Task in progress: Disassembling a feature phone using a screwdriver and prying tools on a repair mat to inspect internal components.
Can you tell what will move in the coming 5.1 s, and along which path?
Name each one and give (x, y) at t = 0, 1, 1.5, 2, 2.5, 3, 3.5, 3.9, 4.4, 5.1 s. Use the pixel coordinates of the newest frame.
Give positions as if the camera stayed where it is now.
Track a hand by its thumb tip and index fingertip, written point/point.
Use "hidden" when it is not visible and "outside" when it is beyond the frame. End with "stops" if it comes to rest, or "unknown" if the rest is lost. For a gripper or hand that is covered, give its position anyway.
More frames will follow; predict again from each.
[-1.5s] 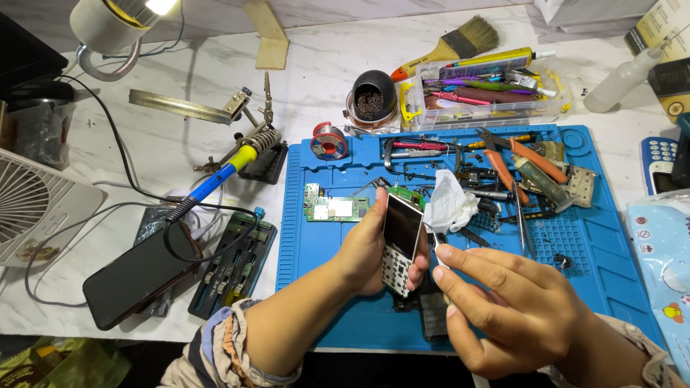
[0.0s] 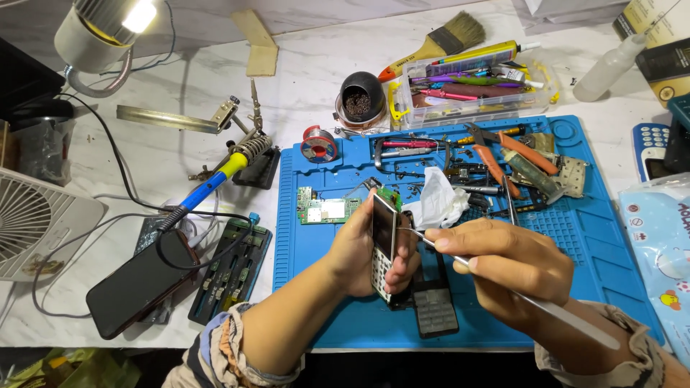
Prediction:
silver metal tweezers: (517, 291) (433, 304) (485, 311) (494, 323) (510, 260) (506, 284) (480, 233) (458, 303) (482, 239) (440, 330)
left hand: (376, 190)/(399, 254) (375, 190)/(412, 259) (384, 201)/(420, 268) (375, 202)/(417, 260) (361, 200)/(418, 264) (359, 204)/(419, 258) (352, 190)/(421, 233) (350, 185)/(416, 237) (344, 194)/(415, 233) (341, 200)/(414, 242)
right hand: (465, 262)/(468, 264) (439, 305)/(424, 285) (454, 290)/(470, 298) (440, 282)/(463, 292) (463, 267)/(473, 254) (454, 265)/(456, 268) (431, 240)/(434, 235) (412, 267)/(414, 282) (432, 239)/(440, 235) (407, 290)/(414, 299)

